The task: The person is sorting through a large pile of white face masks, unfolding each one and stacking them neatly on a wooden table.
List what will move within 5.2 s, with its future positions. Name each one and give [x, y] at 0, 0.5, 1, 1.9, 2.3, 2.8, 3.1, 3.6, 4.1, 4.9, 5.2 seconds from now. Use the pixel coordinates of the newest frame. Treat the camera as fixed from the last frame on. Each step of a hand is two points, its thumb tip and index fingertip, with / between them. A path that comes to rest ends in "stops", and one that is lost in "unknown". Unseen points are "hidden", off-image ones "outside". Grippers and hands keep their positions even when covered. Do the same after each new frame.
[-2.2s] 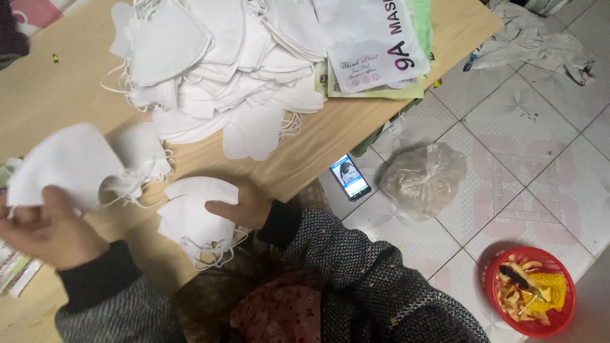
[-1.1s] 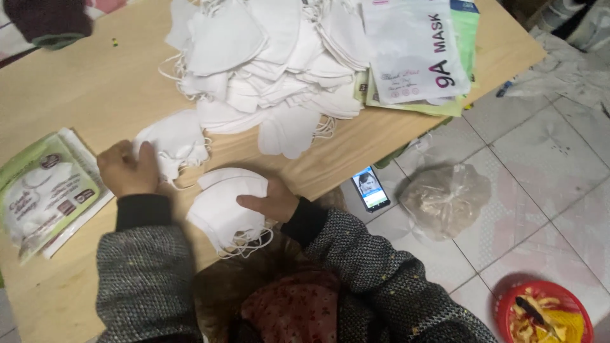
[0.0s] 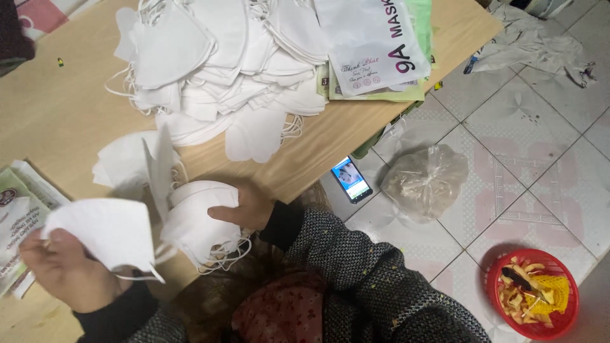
thick stack of white face masks: [202, 219] [205, 219] [208, 222] [209, 192] [211, 190] [208, 194] [202, 196] [196, 198] [191, 199] [189, 205] [188, 205]
white folded face mask: [105, 233] [201, 221] [205, 227] hidden hidden hidden hidden hidden hidden hidden hidden
white folded face mask: [160, 170] [183, 171] [183, 171] [197, 190] [199, 197] [198, 201] [195, 201] hidden hidden hidden hidden
white folded face mask: hidden [129, 161] [129, 161] [129, 161] [129, 161] [129, 161] [129, 161] [125, 159] [90, 184] [184, 210] hidden
left hand: [56, 233]/[49, 235] [163, 226]/[160, 227] [180, 194]/[159, 186] [199, 209]/[190, 204] [194, 203]/[197, 205] [179, 214]/[182, 217] [171, 204]/[178, 203] [114, 157]/[83, 157] [56, 202]/[44, 201] [102, 186]/[98, 183] [105, 167]/[86, 168]
right hand: [208, 210]/[194, 180] [220, 188]/[203, 186] [197, 214]/[190, 191] [218, 186]/[212, 177] [215, 194]/[208, 177] [206, 201]/[200, 175] [208, 204]/[212, 186] [205, 203]/[208, 178] [201, 202]/[203, 178] [198, 209]/[201, 181] [198, 209]/[199, 182]

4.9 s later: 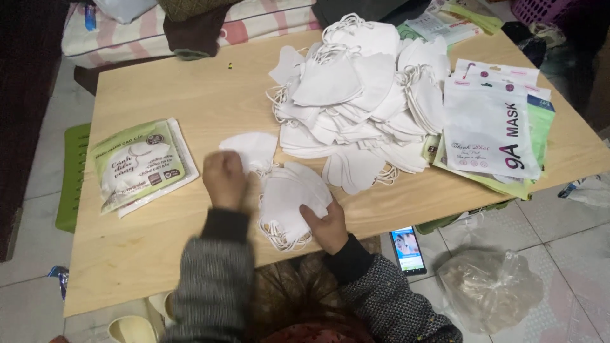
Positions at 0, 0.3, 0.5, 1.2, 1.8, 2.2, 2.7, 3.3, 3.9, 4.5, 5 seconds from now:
thick stack of white face masks: [293, 200] [293, 200] [295, 196] [301, 197] [313, 198] [307, 202] [299, 198] [314, 197] [318, 196] [300, 198] [293, 200]
white folded face mask: [250, 150] [250, 150] [251, 148] [255, 146] [263, 178] [307, 204] [299, 202] hidden hidden hidden hidden
white folded face mask: hidden hidden hidden hidden [289, 149] [289, 149] [256, 148] [259, 143] [303, 199] [315, 199] [303, 199]
left hand: [234, 159]/[232, 156] [233, 148]/[221, 143] [233, 147]/[225, 141] [229, 145]/[229, 135] [226, 176]/[221, 175] [282, 191]/[279, 182] [242, 150]/[216, 137] [218, 149]/[216, 145] [254, 189]/[250, 187] [252, 194]/[254, 193] [240, 193]/[241, 192]
right hand: [300, 206]/[308, 186] [299, 206]/[307, 186] [302, 204]/[309, 185] [312, 202]/[311, 182] [323, 196]/[318, 193] [310, 194]/[316, 183] [309, 202]/[310, 187] [319, 197]/[328, 168] [330, 195]/[333, 168] [333, 191]/[325, 174] [320, 195]/[314, 183]

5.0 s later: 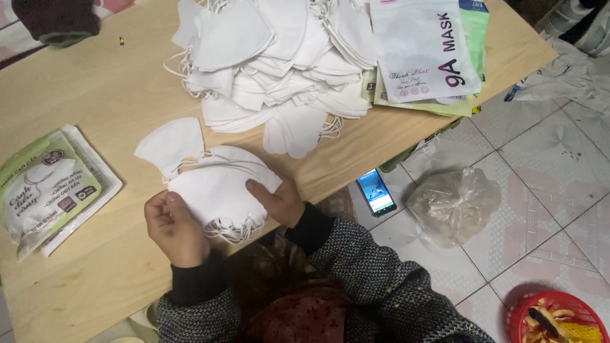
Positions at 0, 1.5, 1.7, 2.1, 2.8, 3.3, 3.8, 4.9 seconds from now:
thick stack of white face masks: [225, 189] [231, 187] [228, 187] [227, 185] [231, 186] [227, 188] [228, 190] [239, 151]
white folded face mask: [217, 195] [234, 189] [229, 188] hidden hidden hidden hidden hidden
white folded face mask: [171, 145] [171, 145] [171, 145] [173, 139] [199, 196] [222, 194] hidden hidden
white folded face mask: hidden hidden hidden hidden [173, 140] [168, 140] [143, 145] [230, 159]
left hand: [166, 197]/[166, 195] [188, 187]/[190, 187] [177, 177]/[180, 178] [159, 147]/[143, 148] [147, 186]/[142, 184] [150, 151]/[126, 143] [119, 158]/[113, 151] [199, 163]/[193, 157]
right hand: [247, 178]/[238, 166] [240, 197]/[253, 144] [246, 187]/[255, 149] [246, 184]/[248, 146] [256, 179]/[246, 147] [239, 188]/[245, 152] [239, 189]/[248, 152] [273, 140]/[287, 117]

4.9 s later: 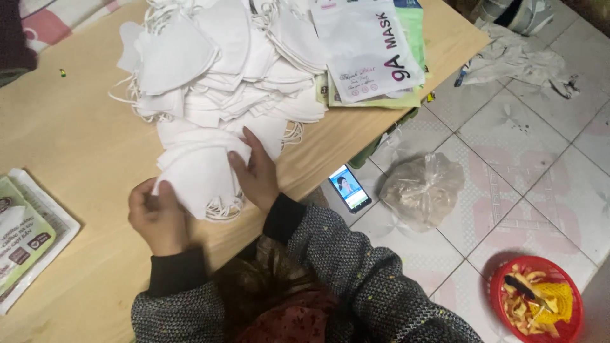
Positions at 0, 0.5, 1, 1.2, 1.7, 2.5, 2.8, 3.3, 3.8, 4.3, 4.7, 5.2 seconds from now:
white folded face mask: [193, 179] [163, 203] [160, 236] [164, 239] hidden hidden hidden hidden hidden hidden hidden hidden
white folded face mask: hidden hidden [205, 166] [202, 172] [183, 252] [179, 247] [176, 247] hidden hidden hidden hidden hidden
white folded face mask: hidden hidden hidden hidden hidden [207, 173] [197, 176] [180, 248] [185, 244] [184, 244] hidden hidden
white folded face mask: hidden hidden hidden hidden hidden hidden hidden hidden [200, 172] [200, 172] [189, 179] [184, 255]
left hand: [161, 188]/[155, 183] [126, 217]/[116, 206] [132, 251]/[128, 245] [134, 253]/[135, 248] [157, 242]/[148, 240] [155, 249]/[118, 233] [145, 252]/[129, 232] [148, 242]/[141, 230] [157, 242]/[154, 233] [153, 243]/[154, 234] [151, 252]/[150, 242] [158, 252]/[157, 249]
right hand: [234, 155]/[246, 129] [224, 174]/[231, 152] [232, 166]/[233, 165] [237, 174]/[235, 172] [198, 230]/[191, 228] [232, 172]/[243, 144] [227, 166]/[229, 161] [197, 215]/[198, 208] [217, 168]/[230, 142] [215, 172]/[225, 145] [221, 174]/[221, 169] [205, 241]/[214, 244]

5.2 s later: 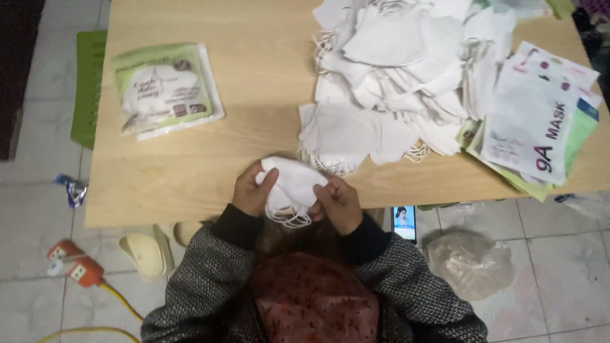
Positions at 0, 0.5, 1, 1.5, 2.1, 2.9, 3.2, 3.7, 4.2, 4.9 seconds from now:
white folded face mask: hidden hidden [339, 136] [339, 136] [339, 136] [340, 138] [335, 142] [293, 181] [313, 166] [277, 186]
left hand: [275, 171]/[274, 168] [234, 159]/[263, 160] [266, 167]/[260, 151] [268, 168]/[270, 159] [268, 168]/[272, 160] [268, 168]/[272, 160] [266, 167]/[270, 160] [269, 166]/[273, 166] [258, 161]/[273, 162] [259, 154]/[276, 157]
right hand: [316, 186]/[319, 193] [309, 178]/[311, 184] [353, 144]/[376, 123] [357, 144]/[373, 132] [358, 144]/[364, 141] [360, 142]/[369, 133] [360, 145]/[366, 137] [307, 169]/[313, 160] [338, 163]/[338, 160] [301, 173]/[301, 169]

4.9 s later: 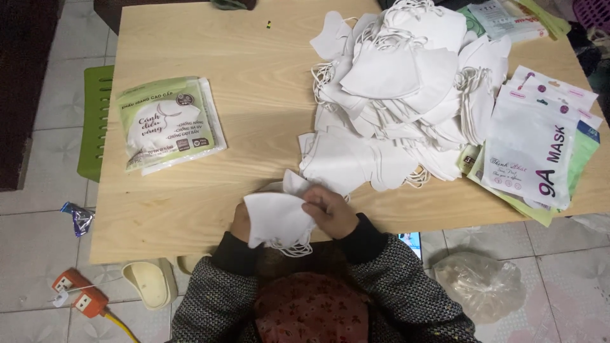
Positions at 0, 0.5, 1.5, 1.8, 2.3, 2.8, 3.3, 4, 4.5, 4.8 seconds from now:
small stack of white face masks: [284, 221] [283, 216] [283, 219] [286, 214] [290, 208] [290, 208] [286, 213] [290, 212] stops
white folded face mask: [279, 217] [311, 210] [310, 183] [289, 204] [290, 206] hidden hidden hidden hidden hidden
white folded face mask: hidden hidden hidden hidden [334, 163] [334, 167] [286, 213] [290, 212] hidden hidden
white folded face mask: hidden hidden hidden hidden hidden hidden [336, 161] [330, 162] [292, 206] [294, 208]
left hand: [261, 187]/[278, 188] [254, 188]/[277, 190] [269, 195]/[260, 174] [239, 189]/[268, 184] [270, 199]/[257, 175] [263, 192]/[270, 185] [270, 194]/[272, 189] [272, 198]/[274, 190] [262, 194]/[274, 193] [271, 200]/[261, 180]
right hand: [303, 204]/[302, 199] [321, 199]/[315, 197] [339, 178]/[338, 177] [313, 190]/[314, 187] [345, 175]/[360, 161] [352, 183]/[354, 176] [303, 207]/[308, 196] [351, 174]/[355, 167] [312, 205]/[317, 195] [349, 179]/[365, 162]

